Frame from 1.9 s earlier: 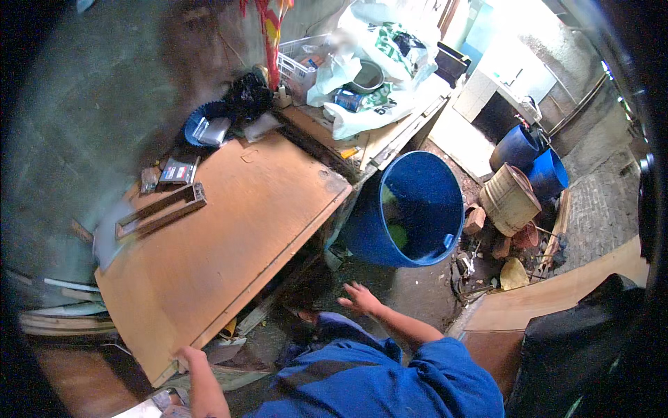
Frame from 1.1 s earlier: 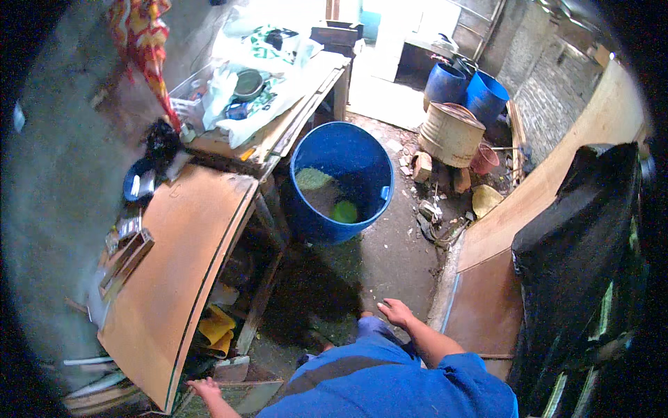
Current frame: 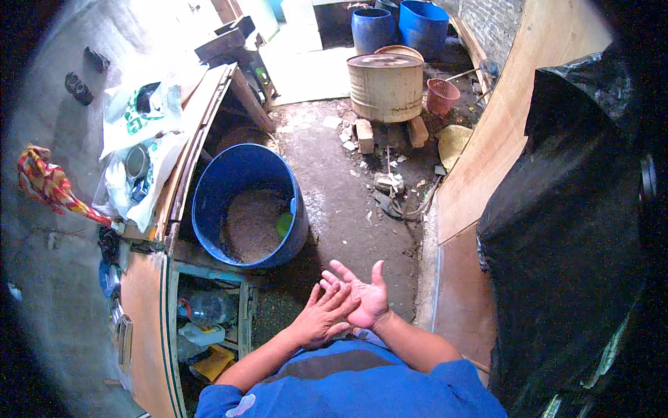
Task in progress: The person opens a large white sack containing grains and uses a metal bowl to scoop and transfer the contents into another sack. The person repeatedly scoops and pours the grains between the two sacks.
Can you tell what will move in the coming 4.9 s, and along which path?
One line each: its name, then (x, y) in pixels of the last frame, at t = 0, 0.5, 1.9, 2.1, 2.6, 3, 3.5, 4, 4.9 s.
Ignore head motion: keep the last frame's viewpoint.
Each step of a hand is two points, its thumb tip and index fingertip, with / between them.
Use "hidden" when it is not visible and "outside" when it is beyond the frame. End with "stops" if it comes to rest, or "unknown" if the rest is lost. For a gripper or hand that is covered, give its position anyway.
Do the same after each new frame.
empty white woven sack with green and black print: (144, 108) (144, 108) (144, 108) (144, 108) (144, 108) (144, 108) (143, 103) (145, 68) (244, 23)
left hand: (350, 326)/(358, 297) (322, 237)/(349, 245) (270, 137)/(269, 145) (258, 128)/(247, 134) (206, 103)/(184, 110) (182, 108)/(160, 110) (149, 104)/(141, 104) (130, 59)/(122, 60) (227, 32)/(225, 30)
right hand: (384, 262)/(332, 264) (397, 208)/(345, 220) (380, 134)/(386, 138) (380, 135)/(386, 141) (377, 123)/(383, 127) (329, 85)/(332, 89) (312, 89)/(317, 93) (274, 71)/(276, 75) (265, 33)/(261, 33)

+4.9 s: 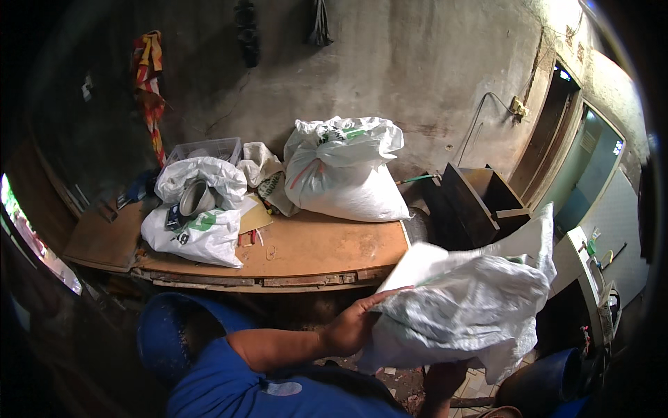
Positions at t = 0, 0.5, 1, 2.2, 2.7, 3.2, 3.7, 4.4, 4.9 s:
empty white woven sack with green and black print: (464, 305) (423, 329) (418, 348) (411, 348) (418, 348) (423, 362) (424, 361) (421, 360) (402, 375)
left hand: (387, 312)/(406, 291) (355, 270)/(373, 279) (391, 322)/(404, 329) (382, 288)/(394, 295) (407, 317)/(417, 323) (397, 308)/(393, 281) (397, 313)/(402, 309) (423, 334)/(433, 315) (383, 355)/(387, 348)
right hand: (441, 358)/(450, 340) (483, 382)/(484, 368) (418, 370)/(449, 334) (458, 404)/(451, 396) (423, 375)/(452, 356) (475, 358)/(469, 354) (483, 382)/(478, 379) (403, 369)/(421, 359) (426, 365)/(419, 366)

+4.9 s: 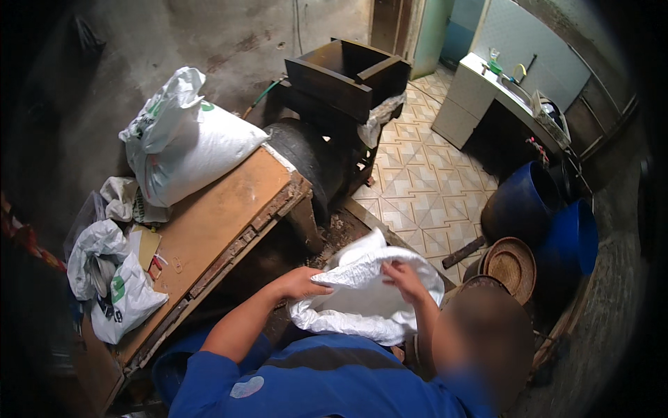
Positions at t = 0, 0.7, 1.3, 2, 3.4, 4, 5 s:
empty white woven sack with green and black print: (365, 293) (346, 259) (361, 265) (367, 284) (402, 275) (377, 283) (358, 298)
left hand: (328, 288)/(329, 278) (285, 234)/(303, 237) (319, 276)/(296, 261) (275, 331)/(267, 325) (283, 340)/(274, 335) (344, 304)/(347, 293) (340, 306)/(324, 292)
right hand: (381, 269)/(378, 270) (401, 297)/(413, 282) (400, 281)/(410, 269) (392, 295)/(396, 286) (426, 277)/(444, 267) (351, 313)/(354, 306) (343, 322)/(352, 323)

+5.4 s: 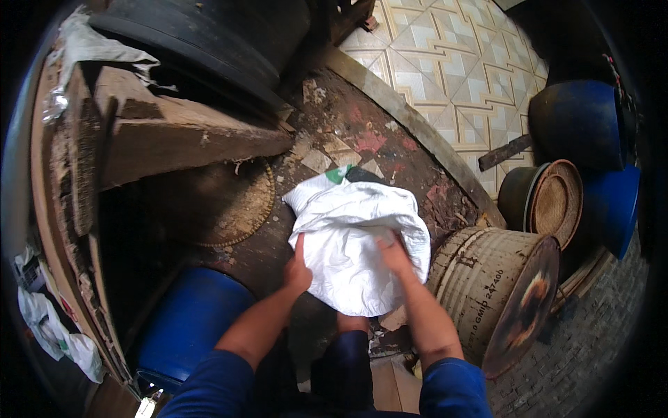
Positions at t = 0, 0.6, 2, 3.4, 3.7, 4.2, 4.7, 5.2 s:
empty white woven sack with green and black print: (357, 240) (368, 274) hidden (69, 329) stops
left hand: (301, 270)/(296, 236) (263, 331)/(263, 297) unknown
right hand: (374, 239)/(377, 234) (423, 260)/(423, 239) unknown

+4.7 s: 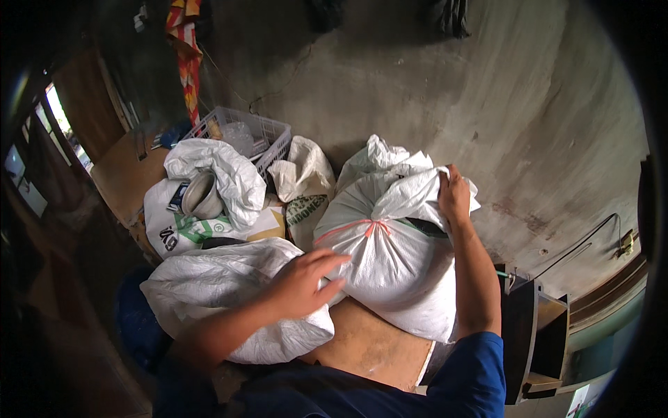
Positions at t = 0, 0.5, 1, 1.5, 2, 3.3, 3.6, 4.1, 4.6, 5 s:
full white sack of grain: (395, 242) (398, 250) (396, 249) (396, 250) (393, 248) (385, 236) (385, 230) stops
red plastic tie string: (369, 225) (373, 223) (375, 227) (380, 226) (376, 224) (359, 228) (353, 227) (351, 230) (349, 229) (360, 226)
left hand: (341, 282)/(347, 257) (364, 225)/(362, 214) (357, 226)/(357, 226) (370, 228)/(369, 223) (347, 258)/(343, 257) (350, 188)/(345, 194) (356, 183)/(350, 190) (360, 180)/(352, 188) (354, 173)/(348, 180) (344, 175)/(341, 189)
right hand: (440, 173)/(444, 172) (441, 172)/(444, 170) (440, 171)/(443, 170) (439, 171)/(443, 172) (438, 171)/(441, 171) (392, 224)/(390, 218) (381, 225)/(381, 221) (375, 227)/(375, 223) (366, 234)/(363, 225) (397, 231)/(395, 227)

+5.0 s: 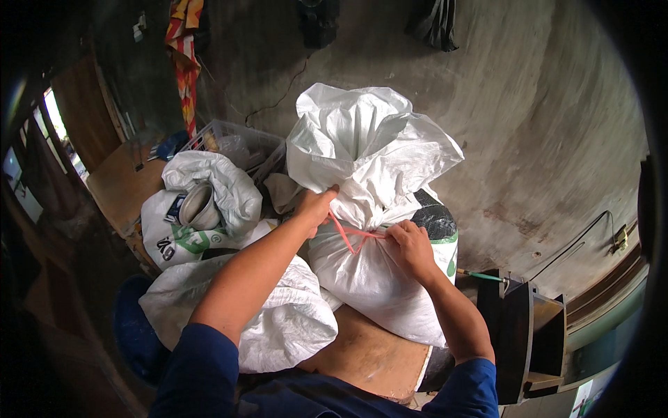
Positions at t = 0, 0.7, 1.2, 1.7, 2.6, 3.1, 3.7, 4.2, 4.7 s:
red plastic tie string: (355, 236) (362, 241) (346, 237) (344, 242) (345, 244) (341, 247) (371, 230) (364, 233) (375, 231)
left hand: (338, 187)/(335, 200) (336, 185)/(330, 205) (333, 198)/(331, 211) (335, 188)/(329, 206) (332, 188)/(327, 204) (333, 188)/(328, 212) (328, 192)/(325, 212) (328, 192)/(323, 206) (334, 201)/(339, 197)
right hand: (391, 240)/(389, 236) (381, 238)/(380, 233) (375, 240)/(373, 231) (369, 241)/(371, 234) (381, 237)/(379, 232) (370, 242)/(373, 237) (399, 212)/(400, 206) (374, 233)/(372, 228) (406, 190)/(402, 194)

